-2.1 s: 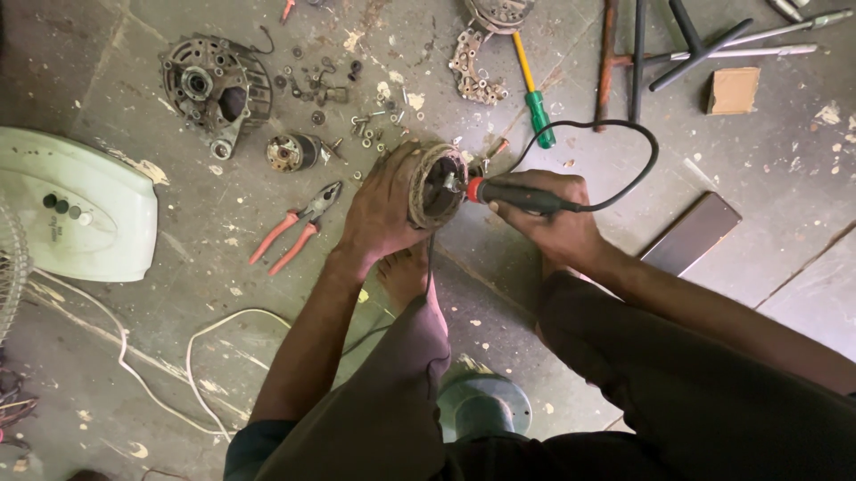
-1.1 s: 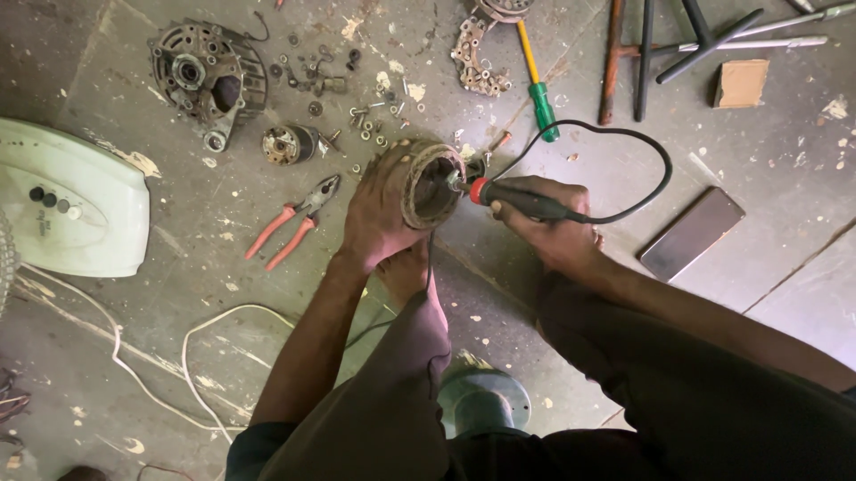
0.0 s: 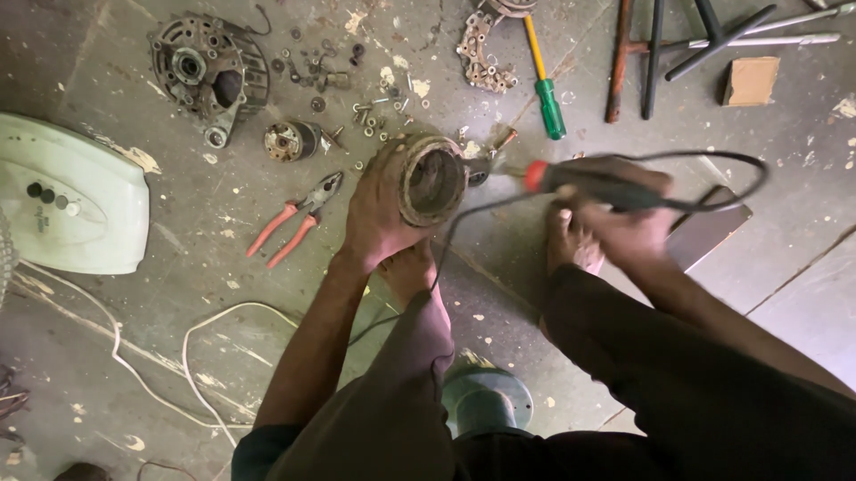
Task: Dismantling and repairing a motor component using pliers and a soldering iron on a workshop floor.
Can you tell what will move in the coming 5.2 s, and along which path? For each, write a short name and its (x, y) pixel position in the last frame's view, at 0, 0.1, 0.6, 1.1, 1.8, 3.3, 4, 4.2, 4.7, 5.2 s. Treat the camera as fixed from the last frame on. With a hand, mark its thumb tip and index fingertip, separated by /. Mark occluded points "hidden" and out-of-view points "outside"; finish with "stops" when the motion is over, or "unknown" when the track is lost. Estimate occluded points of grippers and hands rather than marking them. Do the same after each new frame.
black and red soldering iron: (562, 180) (607, 166) (651, 119) (642, 136) (820, 156) (805, 173) stops
cylindrical motor stator housing: (429, 179) (432, 180) (425, 169) (425, 167) (424, 168) (409, 200) (403, 190) (403, 190) (416, 199) (427, 162)
red-handled pliers: (301, 212) (301, 212) (301, 212) (301, 212) (301, 212) (301, 212) (302, 216) (409, 216) (569, 194) (502, 182)
left hand: (443, 215)/(400, 150) (444, 215)/(402, 150) (443, 206)/(387, 140) (441, 204)/(378, 137) (436, 201)/(379, 139) (425, 234)/(381, 182) (315, 254)/(282, 232) (398, 258)/(378, 210) (413, 237)/(404, 169) (447, 199)/(440, 125)
right hand: (571, 190)/(567, 175) (628, 170)/(615, 163) (680, 117)/(657, 121) (685, 150)/(650, 142) outside/(799, 163) (540, 240)/(539, 226) (521, 242)/(516, 227) (489, 264)/(476, 207) (562, 242)/(556, 196) (518, 210)/(518, 184)

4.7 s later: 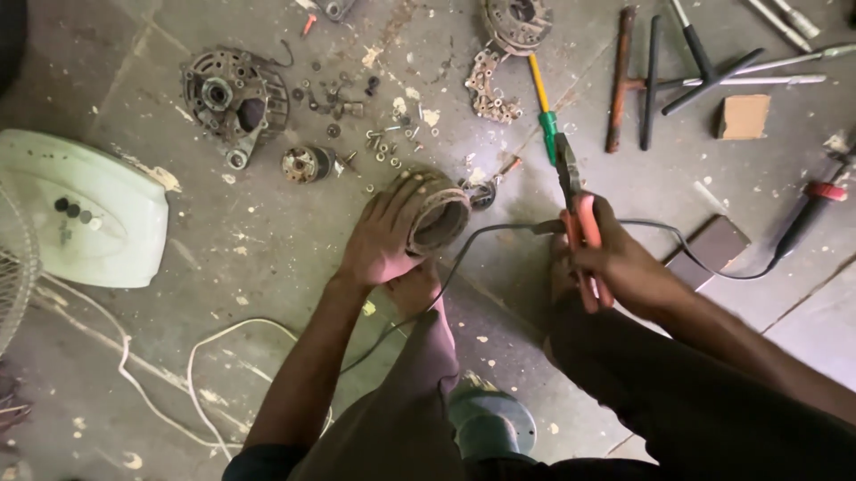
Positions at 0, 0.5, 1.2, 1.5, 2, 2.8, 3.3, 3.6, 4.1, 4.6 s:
cylindrical motor stator housing: (432, 214) (442, 179) stops
red-handled pliers: (579, 211) (514, 199) (488, 189) (485, 187) (483, 189) (480, 191) (484, 196) stops
left hand: (428, 250)/(421, 186) (461, 214)/(456, 145) (448, 212)/(440, 133) (446, 216)/(438, 131) (447, 214)/(439, 129) (448, 217)/(425, 142) (450, 216)/(421, 137) stops
right hand: (574, 257)/(567, 213) (530, 225)/(530, 201) (499, 214)/(499, 186) (498, 214)/(492, 192) (499, 213)/(490, 198) (496, 204)/(488, 189) (495, 221)/(494, 213) (494, 222)/(491, 209) (497, 220)/(492, 205) (492, 222)/(497, 212)

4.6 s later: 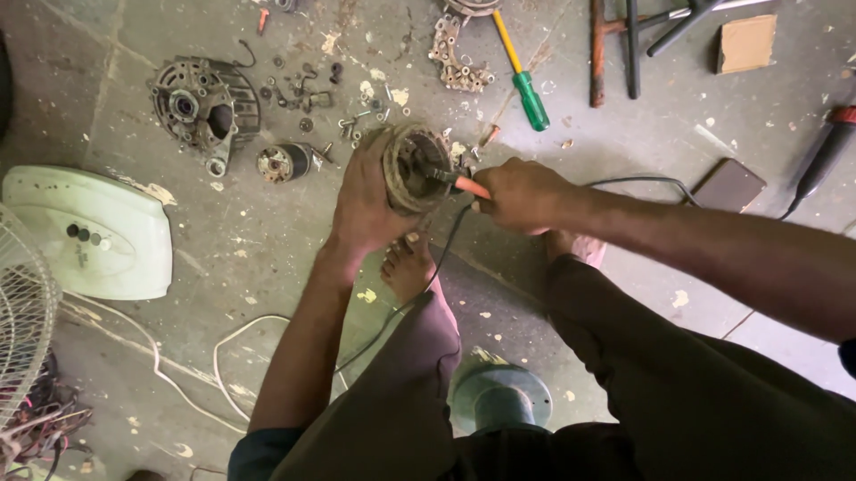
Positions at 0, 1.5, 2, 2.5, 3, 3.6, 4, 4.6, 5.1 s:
cylindrical motor stator housing: (415, 167) (425, 175) (431, 178) stops
red-handled pliers: (465, 183) (478, 190) (479, 196) (471, 210) (472, 215) (479, 208) stops
left hand: (435, 203)/(385, 130) (440, 215)/(399, 133) (447, 213)/(415, 136) (452, 213)/(399, 158) (461, 210)/(400, 156) (461, 207)/(398, 155) stops
right hand: (478, 208)/(485, 195) (489, 217)/(496, 199) (486, 226)/(494, 212) (478, 241)/(481, 218) (486, 239)/(490, 208) (482, 238)/(484, 221) (481, 237)/(480, 219) (473, 238)/(486, 225) (479, 235)/(477, 220)

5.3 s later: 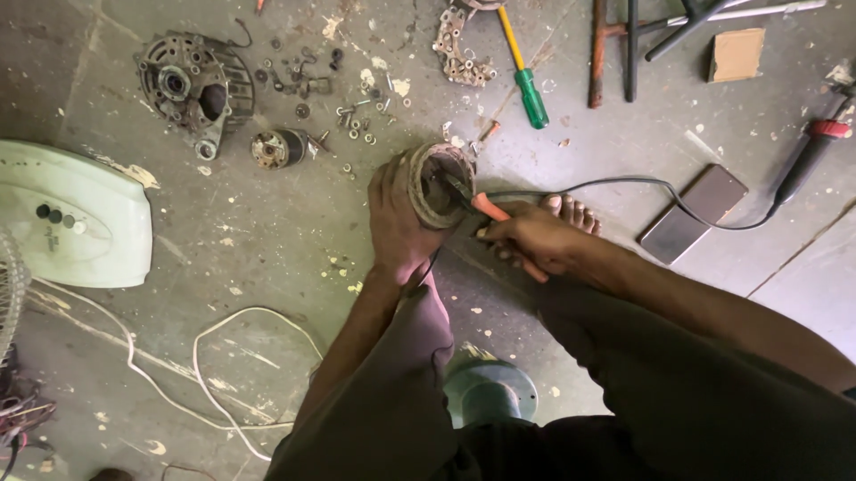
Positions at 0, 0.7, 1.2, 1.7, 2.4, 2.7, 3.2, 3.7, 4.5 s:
cylindrical motor stator housing: (437, 184) (444, 180) (443, 179) (443, 182) (441, 182) (445, 185) (440, 187) (436, 190) (461, 184)
red-handled pliers: (483, 207) (487, 205) (488, 197) (482, 208) (483, 205) (492, 209) (490, 201) (518, 211) (545, 208)
left hand: (467, 203)/(408, 157) (472, 203)/(416, 150) (469, 199)/(418, 150) (468, 205)/(417, 151) (469, 204)/(415, 150) (472, 206)/(417, 153) (470, 205)/(422, 155) (465, 218)/(408, 158) (491, 215)/(425, 154)
right hand: (486, 234)/(484, 234) (485, 231)/(492, 217) (487, 223)/(490, 209) (483, 236)/(489, 217) (483, 235)/(487, 214) (490, 227)/(493, 233) (494, 228)/(491, 217) (520, 238)/(531, 243) (544, 243)/(542, 215)

